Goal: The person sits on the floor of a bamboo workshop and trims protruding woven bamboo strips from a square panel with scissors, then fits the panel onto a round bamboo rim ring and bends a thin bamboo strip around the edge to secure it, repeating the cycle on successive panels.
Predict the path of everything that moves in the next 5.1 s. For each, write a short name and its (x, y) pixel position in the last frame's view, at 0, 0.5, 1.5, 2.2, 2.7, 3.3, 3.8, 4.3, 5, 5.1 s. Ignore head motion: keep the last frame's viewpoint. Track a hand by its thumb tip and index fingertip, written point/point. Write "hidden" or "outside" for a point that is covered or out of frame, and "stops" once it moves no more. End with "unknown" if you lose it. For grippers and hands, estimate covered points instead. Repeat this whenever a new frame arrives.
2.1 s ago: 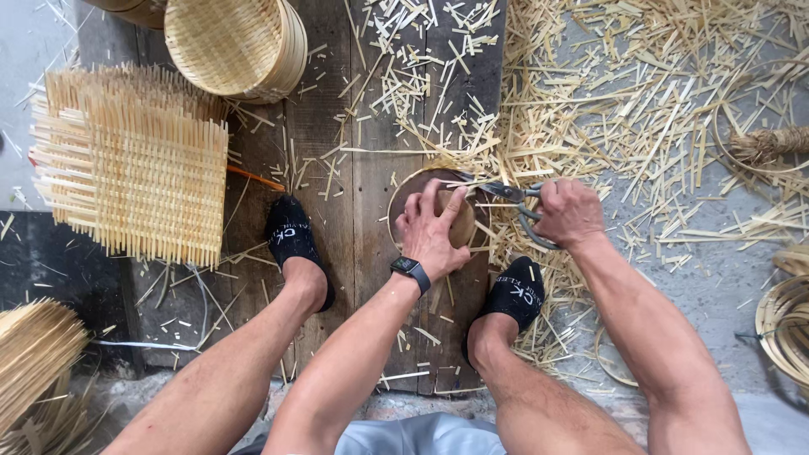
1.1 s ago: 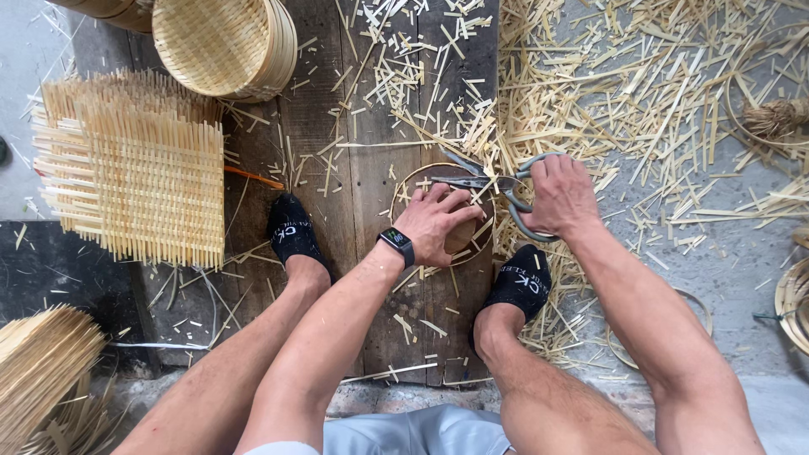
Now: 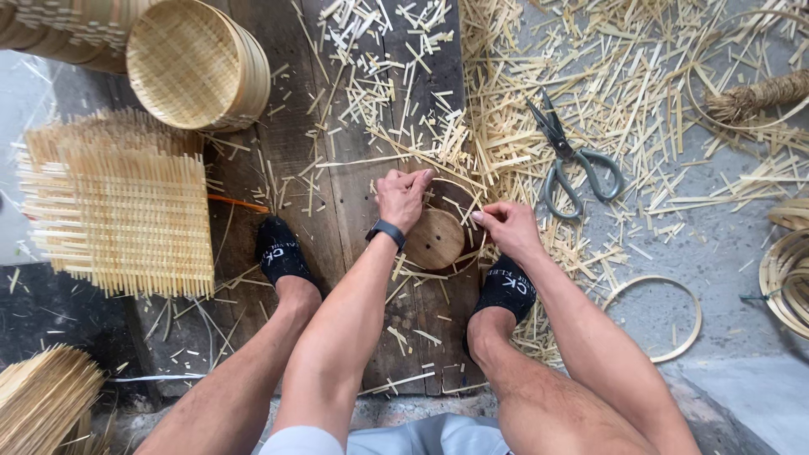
round wooden mold: (437, 227) (435, 230) (458, 232) (483, 218) (425, 204) hidden hidden hidden hidden hidden
round woven bamboo tray: (437, 226) (436, 229) (429, 218) (189, 68) stops
woven bamboo panel: (121, 220) (121, 220) (121, 220) (121, 220) (111, 215) (406, 216) (409, 208) stops
thin bamboo rim ring: (651, 318) (651, 318) (651, 318) (651, 318) (651, 318) (651, 318) (651, 318) (658, 321) (511, 391) (489, 390)
left hand: (425, 172)/(420, 172) (393, 223)/(389, 222) (407, 221)/(409, 219) (437, 192)/(440, 205) (214, 232)/(161, 219) (409, 275)/(427, 245) (365, 220)/(357, 209) (309, 196)/(276, 183) (468, 245)/(473, 273) (439, 234)/(455, 274)
right hand: (476, 217)/(481, 216) (479, 233)/(480, 235) (475, 241)/(463, 223) (521, 218)/(488, 209) (473, 230)/(466, 234) (483, 210)/(472, 205) (457, 205)/(466, 189) (599, 315)/(614, 315) (507, 285)/(511, 260) (462, 294)/(465, 271)

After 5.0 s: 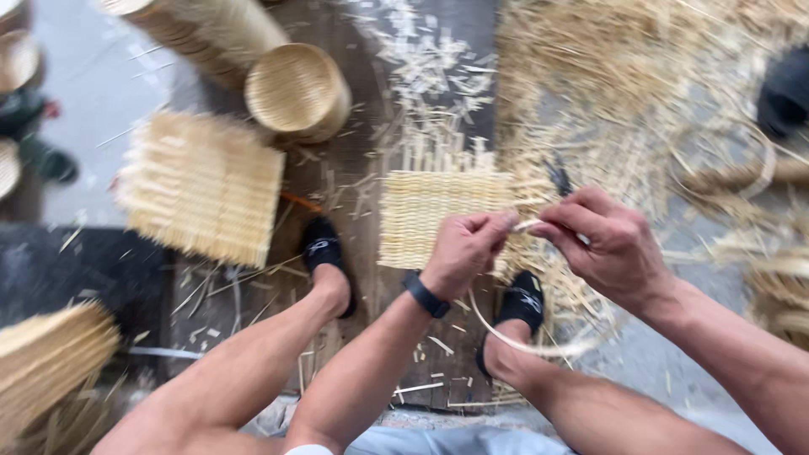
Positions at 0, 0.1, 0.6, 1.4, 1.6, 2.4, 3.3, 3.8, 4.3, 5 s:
thin bamboo rim ring: (544, 288) (519, 291) (467, 315) (448, 262) (449, 262) (443, 218) (443, 218) (441, 217) (446, 212) (448, 204)
left hand: (507, 213)/(508, 238) (486, 204)/(493, 238) (439, 191)/(454, 241) (437, 203)/(428, 225) (435, 200)/(422, 222) (402, 200)/(400, 196) (401, 224)/(397, 210) (403, 216)/(400, 211) (432, 188)/(431, 179) (450, 184)/(450, 181)
right hand: (539, 232)/(543, 213) (504, 239)/(508, 222) (460, 238)/(455, 229) (494, 207)/(500, 234) (494, 208)/(501, 236) (491, 217)/(497, 209) (488, 211)/(490, 211) (488, 212)/(493, 212) (444, 248)/(456, 207) (425, 256)/(423, 220)

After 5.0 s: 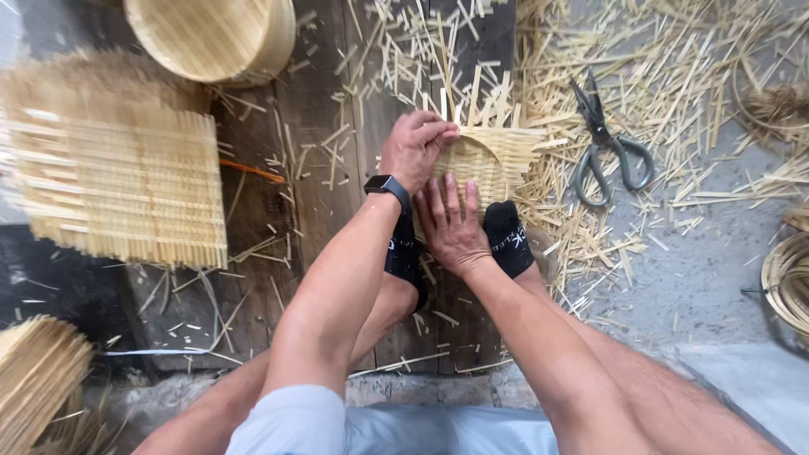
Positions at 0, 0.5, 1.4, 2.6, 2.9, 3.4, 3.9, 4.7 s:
large metal scissors: (602, 139) (602, 139) (604, 140) (561, 211) (539, 187) (546, 176) (540, 168) (539, 166)
left hand: (450, 135)/(450, 128) (446, 130)/(442, 131) (458, 224)/(452, 195) (476, 217)/(466, 156) (495, 215)/(486, 161) (484, 225)/(494, 170) (497, 212)/(452, 152) (483, 230)/(493, 172)
right hand: (424, 227)/(419, 190) (472, 129)/(475, 146) (587, 187)/(623, 161) (536, 226)/(560, 231) (553, 201)/(573, 199) (560, 181)/(578, 180) (551, 186)/(577, 171) (551, 180)/(575, 167)

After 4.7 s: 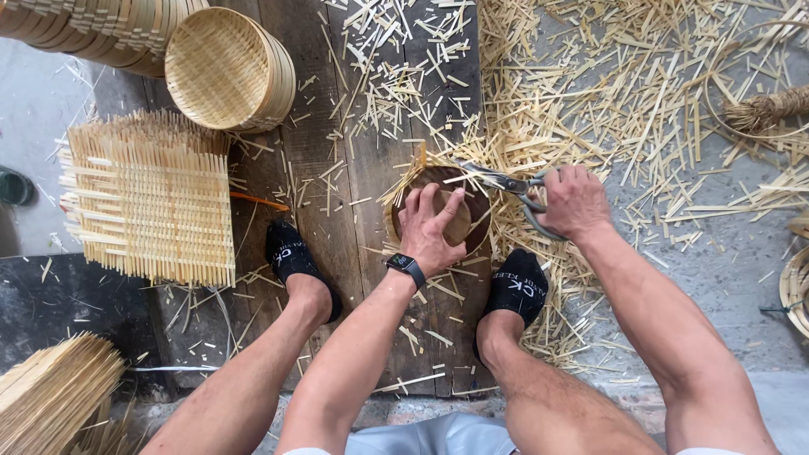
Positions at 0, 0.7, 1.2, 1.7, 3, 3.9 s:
large metal scissors: (521, 188) (515, 189) (503, 190) (513, 191) (580, 166) (580, 166)
round wooden mold: (441, 214) (436, 214) (444, 222) (441, 220) (455, 232) (456, 221)
woven bamboo panel: (439, 214) (433, 213) (443, 221) (441, 220) (456, 231) (456, 220)
left hand: (465, 249)/(467, 193) (462, 244)/(446, 182) (450, 262)/(471, 209) (462, 246)/(460, 192) (442, 183)/(435, 183) (434, 254)/(434, 252)
right hand: (535, 201)/(556, 187) (531, 199)/(550, 189) (534, 204)/(549, 192) (536, 202)/(552, 196) (489, 208)/(496, 208) (490, 244)/(491, 251)

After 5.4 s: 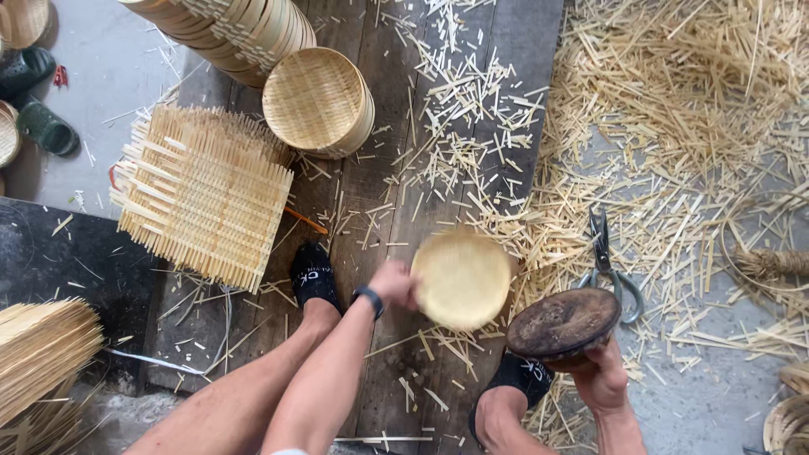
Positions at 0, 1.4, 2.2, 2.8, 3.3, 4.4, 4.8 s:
round wooden mold: (564, 324) (476, 281) hidden hidden hidden hidden hidden
woven bamboo panel: (460, 279) (312, 103) stops
woven bamboo panel: (205, 207) (402, 209) (467, 274) (474, 278) stops
thin bamboo rim ring: (771, 240) (771, 240) (771, 240) (785, 256) (612, 290) (459, 278) (471, 336)
left hand: (420, 267)/(421, 267) (385, 291)/(394, 265) (414, 265)/(407, 254) (359, 229)/(341, 212) (510, 239)/(531, 244) (404, 248)/(437, 244) (434, 270)/(428, 277)
right hand: (592, 348)/(576, 315) (532, 287)/(517, 284) (512, 283)/(530, 272) (710, 296)/(720, 282) (718, 364)/(694, 340) (477, 359)/(494, 314) (519, 334)/(512, 304)

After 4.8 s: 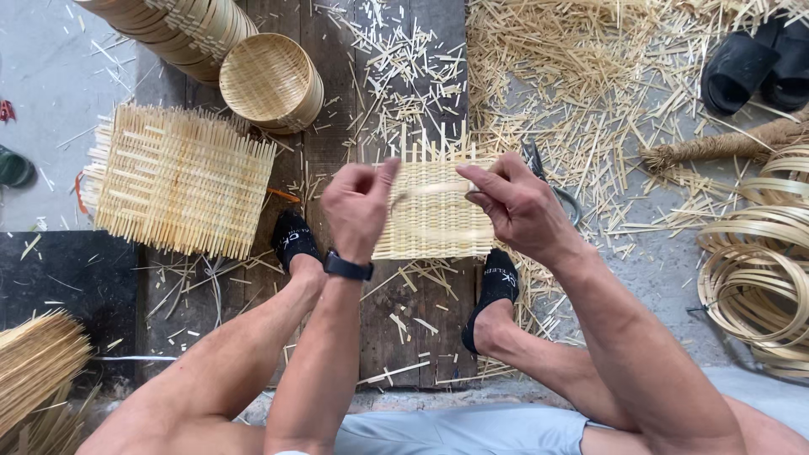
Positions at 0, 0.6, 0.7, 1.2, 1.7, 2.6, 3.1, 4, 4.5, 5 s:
woven bamboo panel: (432, 207) (432, 207) (432, 207) (432, 207) (432, 207) (432, 207) (432, 207) (440, 201) (440, 191) (435, 206)
thin bamboo rim ring: (436, 212) (478, 264) (484, 265) (469, 197) (458, 207) (434, 197) (434, 197) (428, 199) (421, 181) (431, 188)
left hand: (395, 164)/(393, 181) (436, 151)/(436, 212) (432, 158)/(434, 215) (388, 154)/(408, 164) (398, 155)/(396, 181) (393, 203)/(389, 189) (389, 200)/(387, 198) (398, 202)/(394, 200) (437, 167)/(437, 165) (434, 171)/(433, 173)
right hand: (473, 200)/(461, 173) (454, 212)/(454, 205) (454, 213)/(452, 206) (543, 154)/(517, 174) (519, 161)/(513, 196) (476, 200)/(481, 195) (476, 204)/(480, 198) (478, 204)/(487, 198) (413, 250)/(414, 201) (453, 166)/(455, 185)

